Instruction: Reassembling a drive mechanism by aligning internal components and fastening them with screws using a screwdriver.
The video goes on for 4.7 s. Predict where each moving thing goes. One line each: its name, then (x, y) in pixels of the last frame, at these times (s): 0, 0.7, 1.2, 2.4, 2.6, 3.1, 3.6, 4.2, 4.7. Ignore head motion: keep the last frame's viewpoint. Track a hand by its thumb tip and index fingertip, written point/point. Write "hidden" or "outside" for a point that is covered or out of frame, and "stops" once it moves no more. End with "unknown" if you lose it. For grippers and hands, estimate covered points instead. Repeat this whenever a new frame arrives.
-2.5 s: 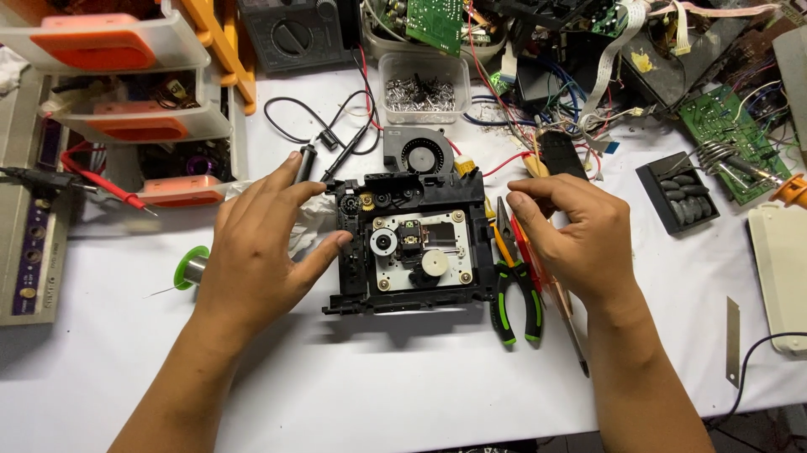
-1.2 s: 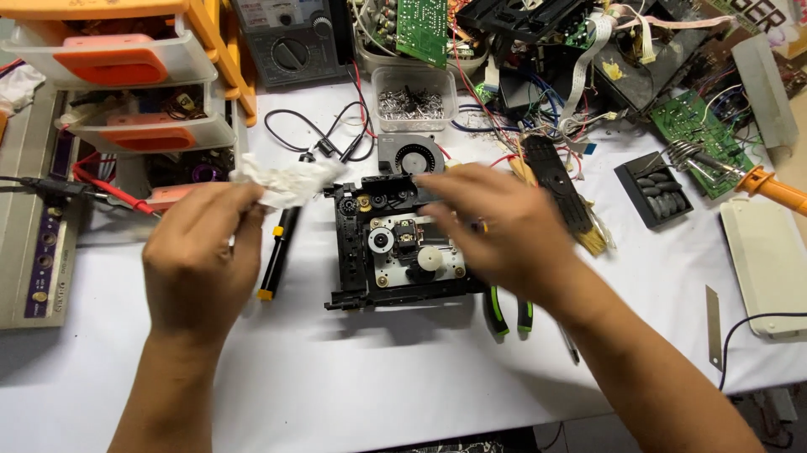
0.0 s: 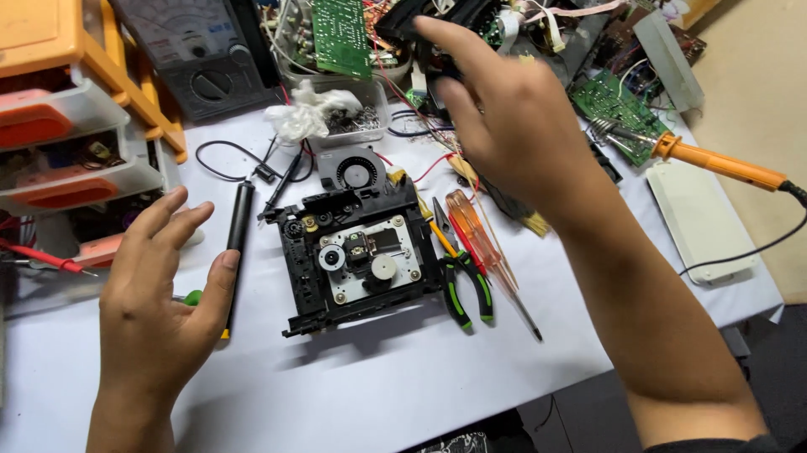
orange-handled screwdriver: (485, 249) (477, 230) (483, 202) (234, 138) (235, 148) (231, 160) (222, 162) (229, 165) (198, 157)
left hand: (224, 255)/(204, 209) (318, 284)/(278, 203) (278, 254)/(251, 205) (290, 251)/(279, 210) stops
right hand: (447, 86)/(425, 25) (484, 249)/(497, 249) (505, 224)/(499, 207) (278, 167)/(300, 112) (277, 181)/(293, 126) (275, 194)/(286, 138) (270, 196)/(271, 85) (216, 167)/(258, 159) (205, 198)/(222, 120)

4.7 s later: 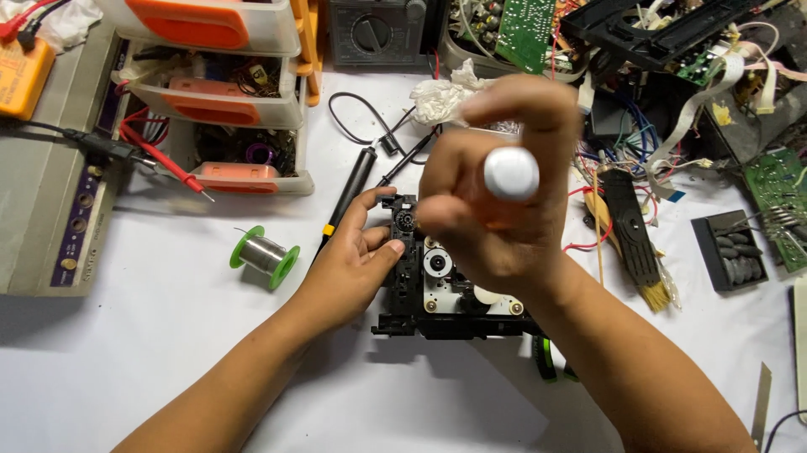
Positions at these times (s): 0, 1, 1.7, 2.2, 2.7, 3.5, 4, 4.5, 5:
orange-handled screwdriver: (504, 191) (499, 192) (487, 208) (433, 189) (436, 178) (447, 192) (442, 209) (435, 205) (426, 190)
left hand: (398, 243)/(398, 193) (399, 241)/(399, 189) (401, 249)/(385, 170) (423, 242)/(428, 222) (429, 238)/(420, 226) (446, 239)/(448, 213) (426, 232)/(431, 223) (431, 246)/(453, 219) (441, 239)/(443, 212)
right hand: (423, 208)/(470, 119) (399, 166)/(404, 132) (421, 180)/(436, 179) (343, 221)/(397, 128) (380, 213)/(416, 102) (438, 204)/(427, 156) (404, 226)/(398, 179) (405, 230)/(403, 149) (400, 205)/(405, 135)

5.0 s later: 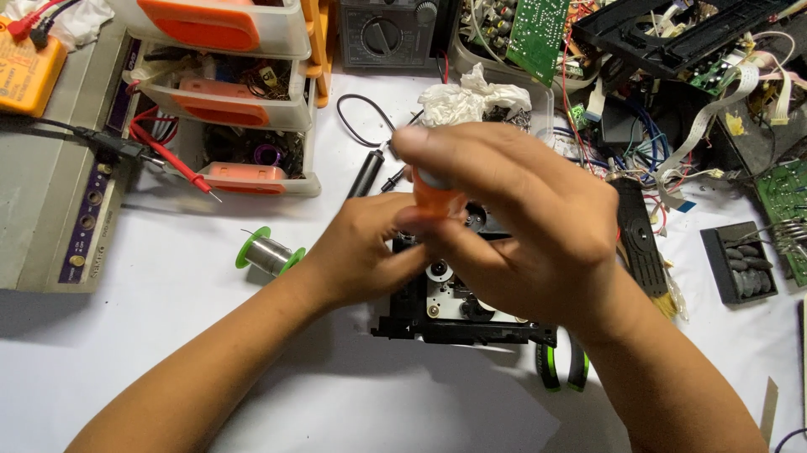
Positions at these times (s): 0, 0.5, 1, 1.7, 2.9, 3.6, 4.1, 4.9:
orange-handled screwdriver: (436, 196) (426, 203) (446, 211) (449, 206) (483, 201) (478, 216) stops
left hand: (447, 243)/(450, 216) (438, 248)/(442, 227) (428, 248)/(435, 238) (437, 237)/(422, 229) (446, 248)/(457, 235) (446, 251)/(448, 232) (446, 246)/(455, 242) (454, 241)/(433, 234)
right hand: (409, 211)/(417, 141) (406, 224)/(425, 150) (422, 202)/(416, 143) (388, 230)/(441, 103) (446, 223)/(482, 95) (429, 234)/(466, 139) (423, 233)/(471, 123) (420, 232)/(469, 129)

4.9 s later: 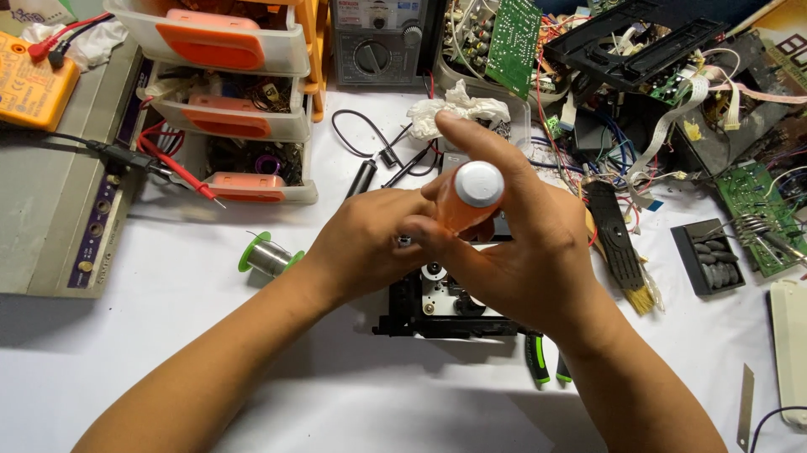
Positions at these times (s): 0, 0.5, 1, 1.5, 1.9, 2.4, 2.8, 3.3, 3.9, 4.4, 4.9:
orange-handled screwdriver: (465, 201) (543, 179) (690, 193) (677, 202) (656, 196) (633, 205) (643, 224) (629, 236) (631, 225) (643, 213) (615, 212)
left hand: (443, 237)/(424, 231) (441, 243)/(459, 194) (452, 253)/(470, 230) (418, 201)/(419, 230) (419, 217)/(448, 224) (416, 205)/(448, 212) (514, 378)/(544, 364) (518, 385)/(528, 390) (518, 393)/(532, 393) (459, 176)/(495, 177) (533, 250)/(536, 248)
right hand: (412, 220)/(451, 128) (470, 190)/(543, 92) (724, 164)/(787, 107) (621, 186)/(714, 129) (600, 184)/(684, 128) (551, 219)/(756, 144) (591, 213)/(651, 191) (577, 192)/(628, 205) (558, 244)/(614, 183) (620, 234)/(602, 161) (576, 222)/(629, 170)

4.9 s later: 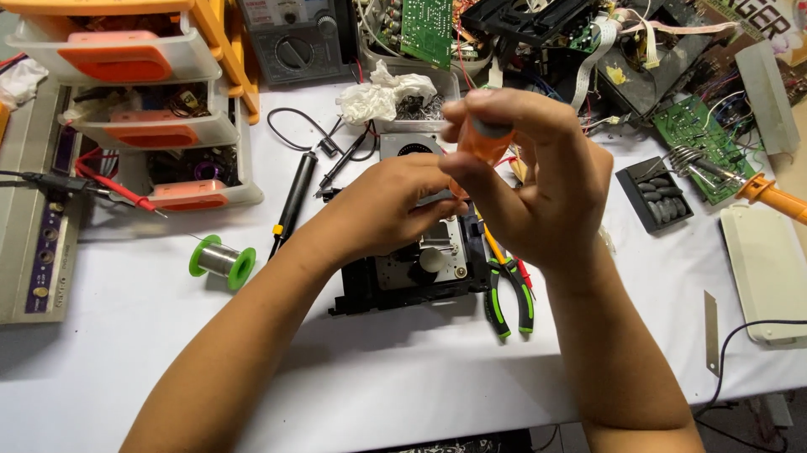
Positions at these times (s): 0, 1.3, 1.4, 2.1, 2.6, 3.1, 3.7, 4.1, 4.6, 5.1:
orange-handled screwdriver: (479, 146) (476, 142) (473, 139) (473, 151) (487, 146) (475, 131) (479, 121) (483, 126) (488, 123) (489, 117)
left hand: (460, 207)/(463, 205) (468, 201)/(459, 204) (471, 202)/(459, 201) (467, 204)/(451, 187) (473, 201)/(465, 174) (458, 200)/(454, 182) (459, 195)/(453, 179) (461, 196)/(449, 182) (460, 198)/(462, 182) (462, 214)/(469, 175)
right hand: (449, 162)/(481, 105) (446, 147)/(470, 85) (472, 150)/(472, 91) (420, 164)/(469, 95) (431, 149)/(480, 93) (433, 150)/(484, 69) (438, 143)/(503, 45) (434, 143)/(505, 39) (440, 144)/(511, 34) (445, 138)/(501, 36)

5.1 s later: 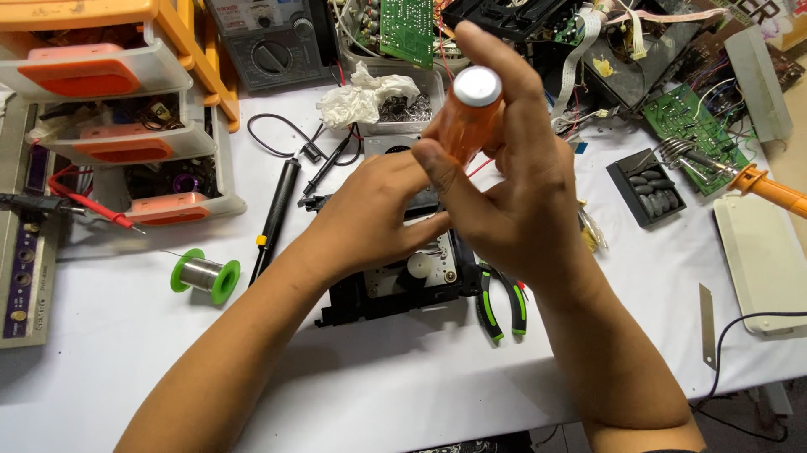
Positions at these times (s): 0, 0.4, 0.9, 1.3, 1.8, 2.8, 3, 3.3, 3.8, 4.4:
orange-handled screwdriver: (467, 121) (537, 108) (627, 119) (661, 126) (631, 135) (488, 213) (490, 216) (483, 226) (543, 292) (534, 294)
small metal screw: hidden hidden hidden (422, 178) (405, 193) hidden hidden hidden hidden hidden
left hand: (450, 217)/(455, 177) (444, 229)/(433, 215) (446, 217)/(437, 212) (423, 187)/(411, 198) (419, 164)/(448, 172) (458, 279)/(461, 273) (458, 280)/(458, 272) (455, 274)/(452, 264) (458, 287)/(464, 287) (461, 285)/(468, 287)
right hand: (423, 143)/(473, 36) (478, 118)/(568, 8) (645, 78)/(716, 42) (735, 70)/(679, 82) (673, 71)/(641, 81) (437, 226)/(481, 179) (433, 227)/(484, 180) (429, 236)/(477, 192) (490, 278)/(522, 270) (485, 362)/(505, 262)

